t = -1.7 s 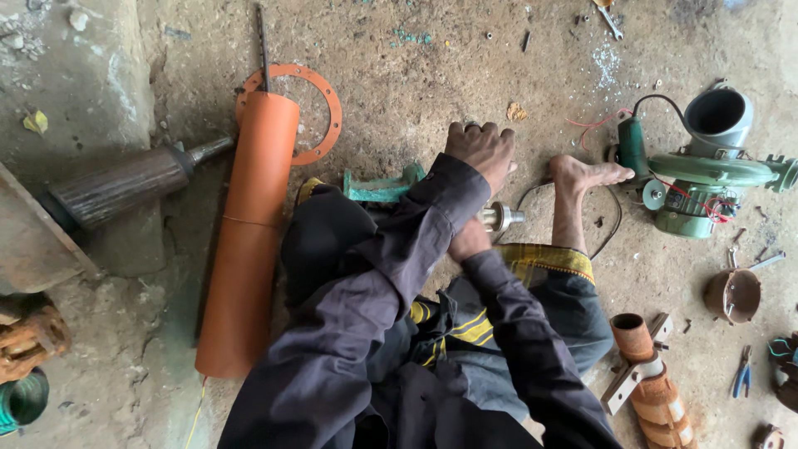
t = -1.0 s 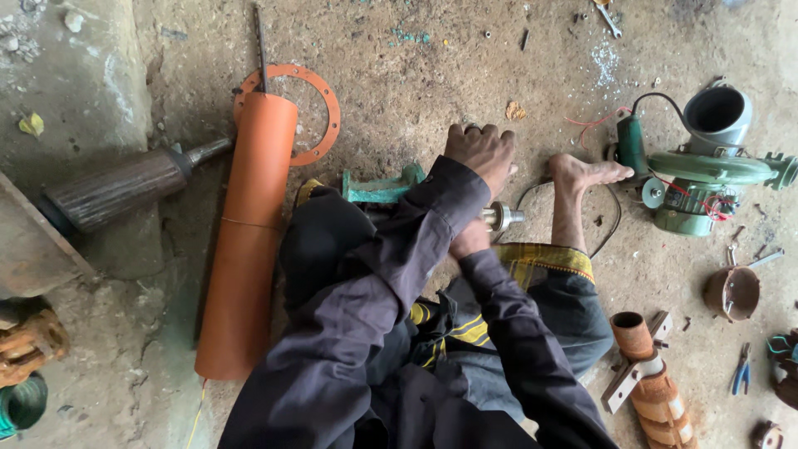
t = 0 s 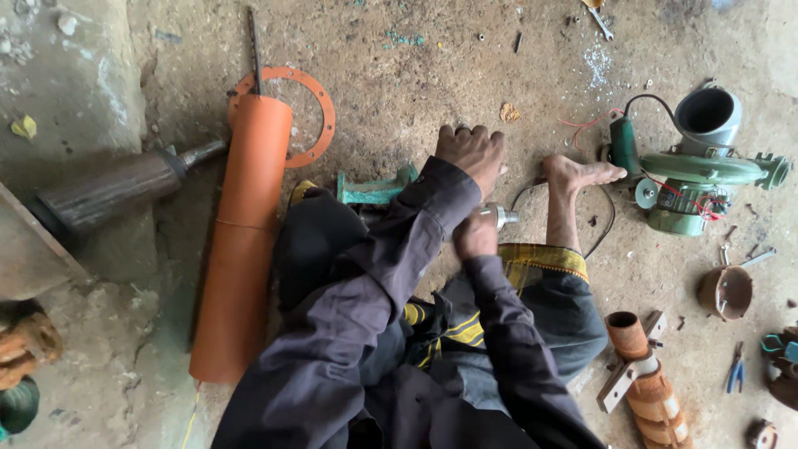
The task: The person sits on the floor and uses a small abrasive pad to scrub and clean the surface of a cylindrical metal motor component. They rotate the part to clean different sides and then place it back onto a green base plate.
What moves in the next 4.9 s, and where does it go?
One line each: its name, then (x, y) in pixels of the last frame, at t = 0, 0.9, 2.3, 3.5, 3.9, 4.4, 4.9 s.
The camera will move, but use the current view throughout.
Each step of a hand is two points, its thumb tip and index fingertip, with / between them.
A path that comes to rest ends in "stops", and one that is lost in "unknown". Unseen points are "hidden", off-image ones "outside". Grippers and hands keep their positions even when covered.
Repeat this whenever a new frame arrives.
left hand: (490, 172)/(489, 136) (482, 172)/(487, 141) (483, 172)/(482, 146) (486, 170)/(490, 142) (489, 168)/(487, 146) (491, 171)/(484, 168) (494, 175)/(485, 156)
right hand: (456, 214)/(457, 210) (454, 228)/(451, 220) (466, 231)/(465, 210) (448, 228)/(446, 217) (462, 219)/(458, 212) (454, 221)/(457, 206) (453, 227)/(459, 211)

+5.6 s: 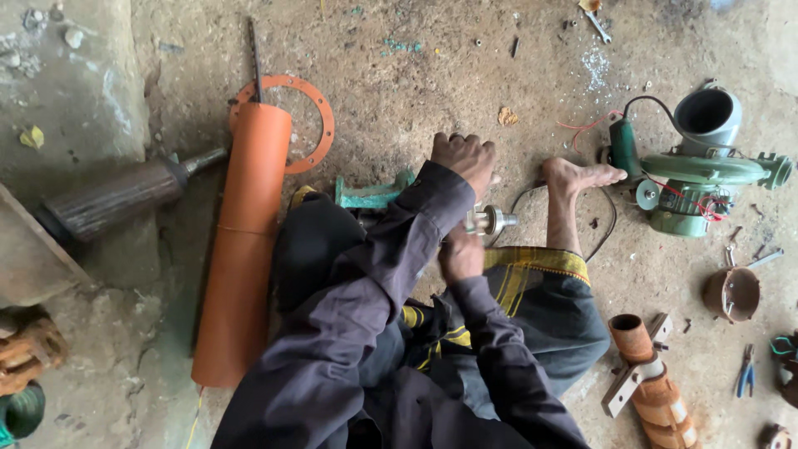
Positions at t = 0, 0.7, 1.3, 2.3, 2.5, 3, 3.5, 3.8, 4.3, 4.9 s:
left hand: (482, 177)/(477, 155) (479, 182)/(477, 157) (478, 186)/(477, 160) (478, 181)/(477, 156) (477, 182)/(477, 158) (478, 177)/(480, 149) (475, 181)/(476, 150) (476, 180)/(475, 155) (481, 186)/(474, 159) (466, 186)/(470, 156)
right hand: (455, 232)/(448, 219) (457, 243)/(445, 219) (445, 239)/(436, 216) (450, 238)/(446, 221) (439, 247)/(437, 227) (472, 235)/(478, 213) (443, 231)/(441, 213) (441, 218)/(445, 219) (433, 224)/(435, 211) (436, 224)/(441, 202)

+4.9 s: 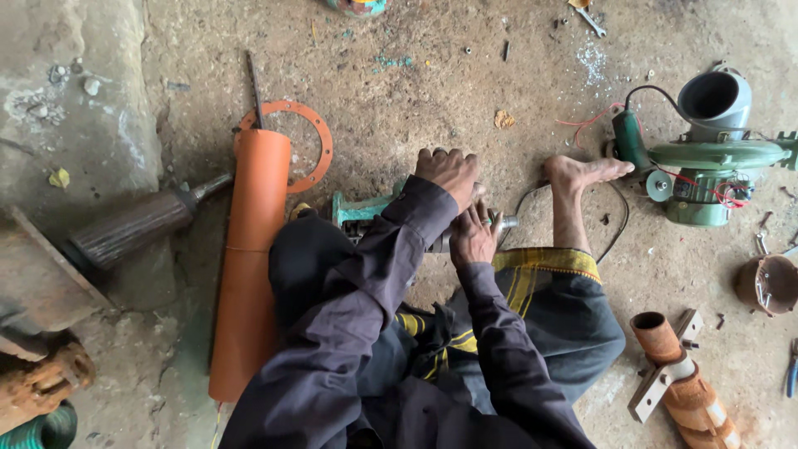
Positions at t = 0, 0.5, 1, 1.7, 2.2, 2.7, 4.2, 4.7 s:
cylindrical metal motor rotor with shaft: (465, 228) (455, 222) (463, 218) (454, 217) (455, 219) (452, 218) (460, 220) (458, 209)
left hand: (465, 190)/(467, 161) (475, 193)/(463, 164) (471, 194)/(453, 166) (473, 195)/(454, 170) (474, 189)/(459, 156) (472, 192)/(458, 159) (456, 184)/(436, 163) (429, 182)/(406, 154)
right hand: (444, 230)/(447, 208) (434, 230)/(429, 209) (448, 227)/(455, 198) (445, 242)/(440, 205) (446, 227)/(445, 198) (431, 235)/(420, 210) (448, 215)/(437, 186) (437, 208)/(451, 184)

